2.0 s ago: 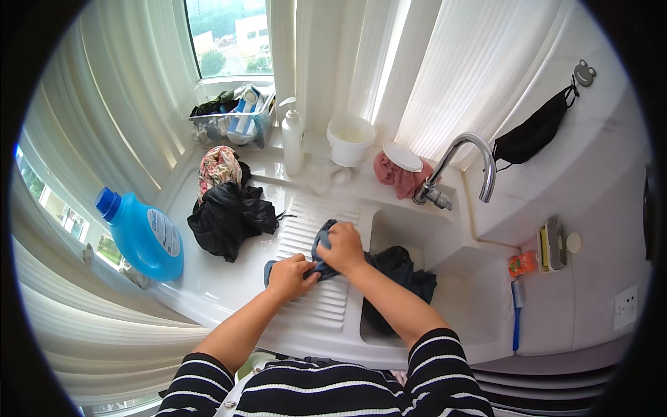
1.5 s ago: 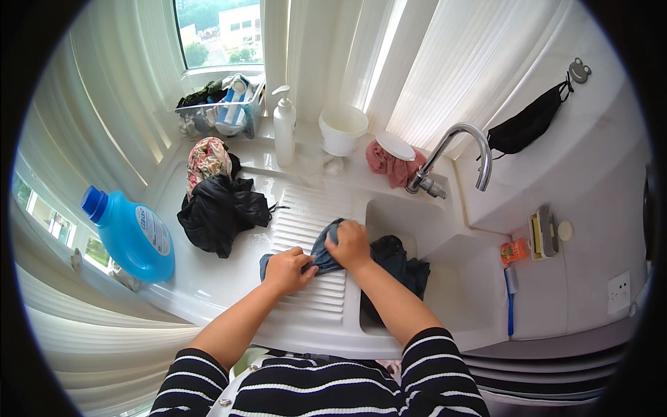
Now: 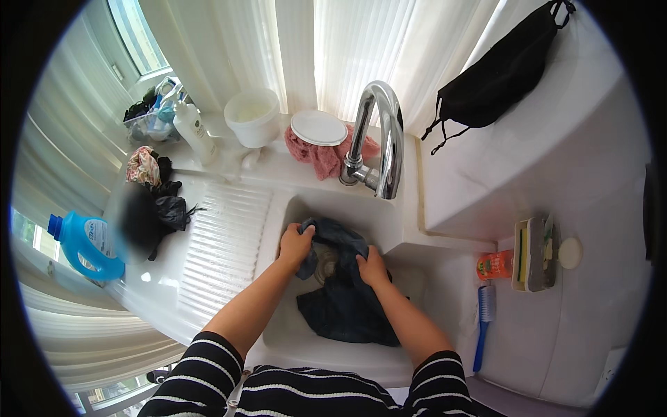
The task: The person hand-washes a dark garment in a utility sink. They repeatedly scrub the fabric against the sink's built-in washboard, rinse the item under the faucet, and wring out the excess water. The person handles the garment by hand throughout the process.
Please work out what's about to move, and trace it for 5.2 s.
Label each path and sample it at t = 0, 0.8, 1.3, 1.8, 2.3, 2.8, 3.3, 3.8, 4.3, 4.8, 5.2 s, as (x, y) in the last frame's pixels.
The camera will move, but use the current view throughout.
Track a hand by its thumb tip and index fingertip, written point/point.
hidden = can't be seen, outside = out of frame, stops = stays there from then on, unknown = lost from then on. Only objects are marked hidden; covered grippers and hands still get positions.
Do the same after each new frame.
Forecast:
dark blue jeans: (344, 290) (345, 296) (353, 294) (347, 300) (355, 296) (357, 298) (340, 290) (338, 290) (340, 289) (364, 301) (357, 299)
left hand: (313, 228)/(300, 224) (321, 239)/(337, 245) (306, 247)/(314, 256) (324, 254)/(331, 260) (314, 251)/(321, 259) (323, 252)/(331, 258) (309, 230)/(312, 229) (302, 234)/(313, 242) (315, 257)/(299, 256) (300, 246)/(318, 258) (314, 260)/(313, 263)
right hand: (354, 255)/(365, 249) (345, 250)/(352, 257) (295, 287)/(299, 283) (339, 249)/(343, 255) (300, 276)/(310, 285) (323, 258)/(330, 264) (351, 230)/(356, 239) (330, 240)/(332, 247) (364, 257)/(365, 263) (310, 284)/(321, 287) (308, 275)/(314, 281)

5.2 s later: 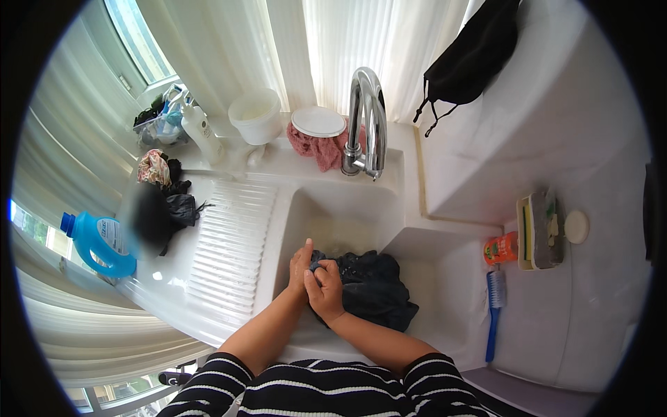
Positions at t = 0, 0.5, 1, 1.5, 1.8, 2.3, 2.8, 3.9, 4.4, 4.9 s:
dark blue jeans: (365, 289) (367, 288) (365, 289) (359, 295) (348, 286) (351, 287) (355, 287) (350, 284) (372, 291) (375, 293)
left hand: (321, 251)/(320, 254) (326, 259)/(327, 257) (322, 268)/(316, 256) (333, 254)/(335, 262) (328, 235)/(315, 222) (322, 238)/(318, 239) (312, 240)/(321, 241) (311, 233)/(321, 240) (328, 246)/(334, 254) (331, 253)/(340, 255)
right hand: (315, 265)/(321, 271) (331, 252)/(333, 259) (317, 266)/(321, 273) (342, 241)/(348, 252) (349, 229)/(356, 217) (342, 243)/(345, 232) (372, 251)/(372, 243) (357, 245)/(365, 253) (336, 262)/(346, 269) (336, 264)/(345, 274)

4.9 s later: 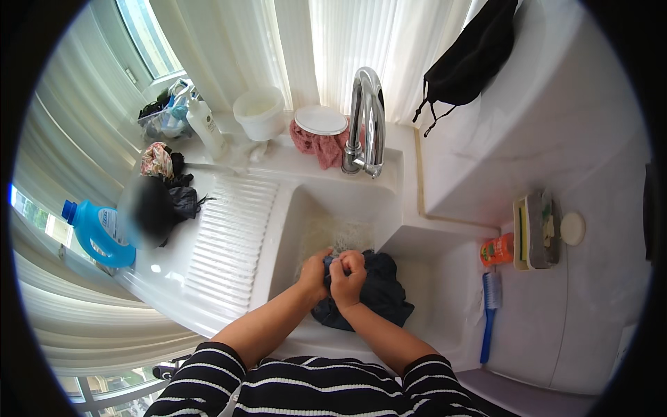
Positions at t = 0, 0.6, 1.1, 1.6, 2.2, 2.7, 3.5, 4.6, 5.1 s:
dark blue jeans: (370, 291) (360, 304) (365, 294) (374, 298) (390, 252) (321, 250) (292, 254) (256, 249) (273, 252)
left hand: (327, 250)/(336, 252) (344, 245)/(358, 264) (348, 269)/(334, 273) (357, 275)/(352, 270) (323, 235)/(339, 245) (265, 179)/(282, 181) (256, 257)/(250, 247) (198, 171)/(205, 159) (254, 248)/(253, 225)
right hand: (332, 261)/(341, 271) (362, 264)/(363, 258) (400, 309)/(410, 295) (362, 290)/(369, 270) (453, 231)/(447, 204) (345, 209)/(341, 202) (305, 209)/(316, 216) (273, 270)/(272, 253) (293, 264)/(297, 256)

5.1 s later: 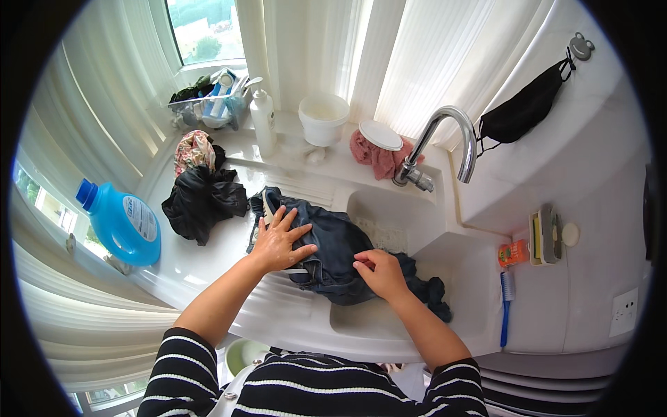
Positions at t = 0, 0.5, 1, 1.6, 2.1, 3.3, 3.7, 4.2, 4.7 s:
dark blue jeans: (333, 253) (330, 249) (325, 248) (333, 255) (331, 253) (345, 254) (353, 257) (329, 238) (343, 229)
left hand: (314, 250)/(308, 227) (315, 241)/(308, 222) (313, 250)/(306, 231) (271, 220)/(274, 213) (292, 256)/(280, 235) (303, 184)/(289, 151) (310, 224)/(311, 195) (273, 208)/(281, 190) (271, 195)/(267, 170)
right hand: (355, 264)/(357, 257) (323, 109)/(324, 109) (325, 125)/(324, 120) (316, 225)/(312, 221) (351, 230)/(351, 227) (367, 226)/(363, 220) (347, 226)/(339, 221) (331, 248)/(345, 232) (389, 202)/(390, 199)

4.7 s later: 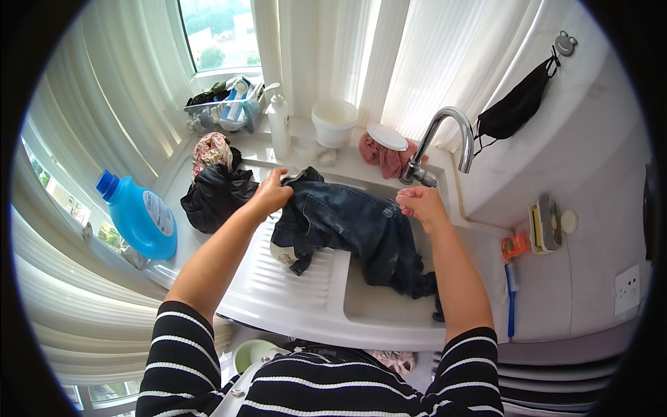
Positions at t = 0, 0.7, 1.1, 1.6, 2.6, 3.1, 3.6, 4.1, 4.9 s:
dark blue jeans: (354, 224) (340, 227) (338, 236) (337, 205) (338, 227) (340, 233) (337, 233) (337, 232) (349, 250)
left hand: (288, 193)/(283, 170) (271, 199)/(281, 193) (294, 237)/(285, 211) (307, 200)/(289, 187) (316, 188)/(308, 180) (326, 204)/(319, 190) (319, 200)/(310, 187) (311, 190)/(308, 184) (299, 258)/(292, 253)
right hand: (397, 198)/(398, 195) (354, 252)/(364, 215) (372, 242)/(377, 210) (358, 213)/(373, 194) (315, 201)/(333, 185) (317, 222)/(333, 190) (307, 228)/(319, 202) (304, 211)/(321, 189) (309, 257)/(324, 232)

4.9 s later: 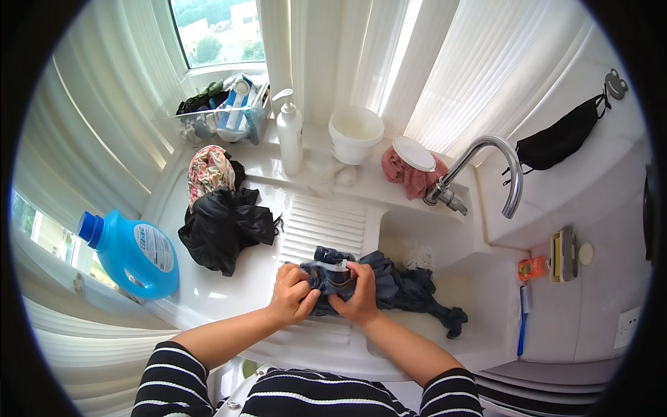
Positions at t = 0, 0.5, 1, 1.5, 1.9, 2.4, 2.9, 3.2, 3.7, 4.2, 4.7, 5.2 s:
dark blue jeans: (373, 285) (372, 278) (353, 253) (337, 264) (335, 261) (350, 284) (361, 283) (363, 267) (358, 258) stops
left hand: (318, 294)/(311, 288) (325, 273)/(318, 252) (308, 259)/(308, 259) (317, 226)/(335, 211) (292, 274)/(295, 257) (328, 310)/(321, 282) (335, 295)/(322, 292) (342, 229)/(336, 219) (330, 222)/(325, 217) (330, 216)/(320, 205) (325, 213)/(318, 212) (327, 212)/(313, 196)
right hand: (329, 291)/(346, 266) (330, 271)/(337, 274) (366, 214)/(383, 222) (350, 257)/(365, 234) (346, 283)/(349, 273) (320, 313)/(326, 287) (324, 305)/(334, 295) (337, 245)/(345, 220) (338, 225)/(360, 215) (342, 228)/(356, 215) (329, 235)/(347, 211) (326, 226)/(348, 205)

